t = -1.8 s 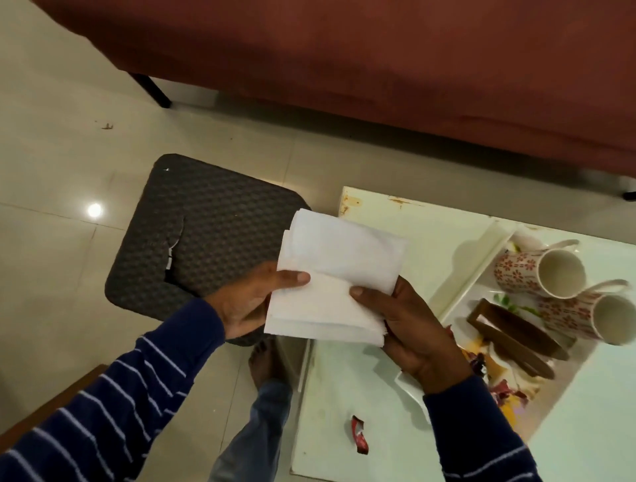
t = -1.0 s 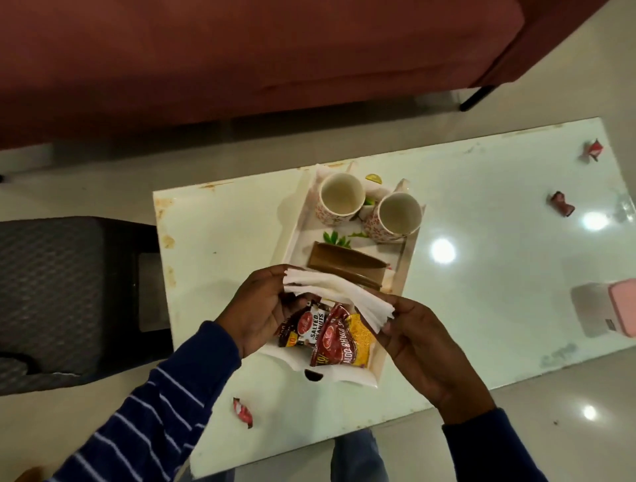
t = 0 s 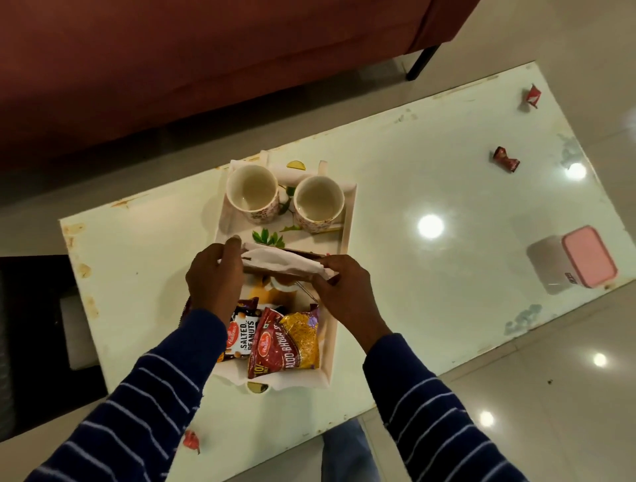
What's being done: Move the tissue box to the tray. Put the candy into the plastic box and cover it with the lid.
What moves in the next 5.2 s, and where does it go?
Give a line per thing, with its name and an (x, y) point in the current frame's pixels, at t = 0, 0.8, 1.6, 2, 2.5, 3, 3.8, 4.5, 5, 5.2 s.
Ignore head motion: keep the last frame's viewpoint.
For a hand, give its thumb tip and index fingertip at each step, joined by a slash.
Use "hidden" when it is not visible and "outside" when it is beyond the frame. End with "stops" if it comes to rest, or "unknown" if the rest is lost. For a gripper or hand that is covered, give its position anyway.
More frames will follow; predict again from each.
stack of white tissues: (285, 262) (288, 261) (288, 261) (288, 261) (296, 252) (394, 231) (413, 244) (410, 239) (426, 233) (426, 233)
white serving tray with mugs and snacks: (278, 273) (278, 273) (278, 273) (278, 273) (290, 274) (386, 237) (405, 244) (402, 240) stops
left hand: (232, 237)/(244, 252) (245, 348)/(242, 341) (214, 410)/(215, 399) (251, 384)/(256, 377) (227, 367)/(240, 358) (269, 281)/(285, 286) (299, 265)/(308, 270) (299, 260)/(307, 263) (313, 280)/(294, 289) (424, 304)/(389, 297)
right hand: (315, 276)/(313, 261) (389, 315)/(367, 303) (400, 170)/(386, 174) (303, 147)/(302, 155) (335, 160)/(329, 155) (482, 176)/(476, 168) (497, 207)/(493, 198) (490, 204)/(487, 195) (550, 188)/(551, 178) (592, 233)/(612, 209)

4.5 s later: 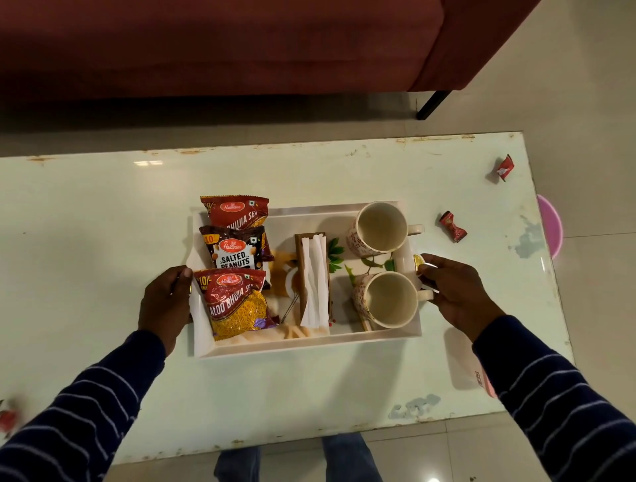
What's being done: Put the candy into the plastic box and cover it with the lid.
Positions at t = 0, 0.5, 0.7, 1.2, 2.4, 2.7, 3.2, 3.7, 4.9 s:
pink plastic lid: (490, 386) (490, 386) (490, 386) (513, 341) (601, 321) (513, 328) (500, 331) stops
clear plastic box: (479, 376) (479, 376) (479, 376) (494, 344) (506, 333) (484, 326) (488, 321) (490, 301) (502, 307)
dark red wrapped candy: (453, 227) (453, 227) (453, 227) (453, 227) (453, 227) (453, 227) (452, 228) hidden (499, 301)
red wrapped candy: (505, 167) (505, 167) (505, 167) (505, 167) (505, 167) (505, 167) (505, 167) (505, 167) (544, 280)
left hand: (185, 269)/(197, 274) (176, 295)/(163, 297) (263, 360)/(224, 340) (492, 423)/(474, 334) (516, 384)/(494, 288) (498, 376)/(471, 287) (521, 367)/(462, 283) (526, 342)/(466, 266) (536, 345)/(485, 269)
right hand: (419, 269)/(417, 259) (470, 272)/(476, 261) (498, 338)/(531, 316) (475, 350)/(521, 319) (616, 314)/(604, 310) (539, 323)/(527, 320) (458, 242)/(449, 221) (528, 292)/(527, 281) (533, 291)/(533, 267)

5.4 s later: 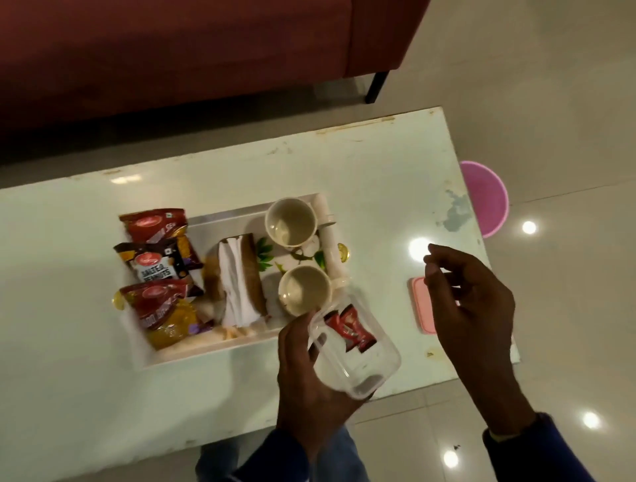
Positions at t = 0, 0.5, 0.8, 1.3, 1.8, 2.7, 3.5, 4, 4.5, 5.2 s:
pink plastic lid: (429, 304) (429, 304) (429, 304) (429, 304) (429, 304) (429, 304) (402, 358) (379, 315) (374, 338) (401, 318)
clear plastic box: (354, 344) outside outside outside outside (199, 465) (330, 387) (366, 325) (372, 345) (398, 322)
dark red wrapped candy: (358, 329) outside outside outside outside outside (330, 399) hidden hidden hidden
red wrapped candy: (341, 329) outside outside outside outside (159, 473) (315, 385) hidden hidden hidden
red wrapped candy: hidden outside outside outside outside outside (320, 402) hidden hidden hidden
left hand: (372, 380)/(309, 315) outside outside outside outside outside/(179, 419) (357, 428)/(304, 346) (406, 369)/(351, 277) (335, 302)/(348, 283) (378, 287)/(381, 268)
right hand: (423, 274)/(423, 253) (65, 422)/(40, 410) outside outside outside (404, 330)/(439, 303) (412, 371)/(423, 314) (397, 321)/(402, 269) (417, 292)/(394, 286) (430, 307)/(415, 289)

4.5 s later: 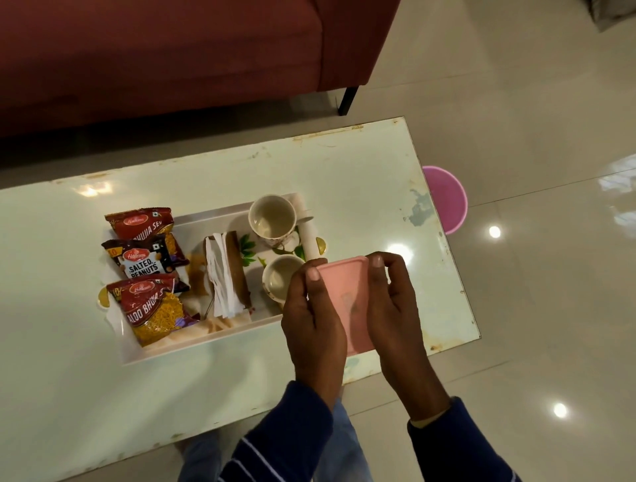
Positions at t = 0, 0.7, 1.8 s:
pink plastic lid: (348, 304) (372, 295) (366, 260)
clear plastic box: (346, 309) (370, 298) (364, 264)
left hand: (313, 273)/(324, 259) (352, 267)/(354, 253) (383, 284)/(356, 263)
right hand: (381, 260)/(363, 261) (397, 283)/(385, 270) (385, 256)/(385, 242)

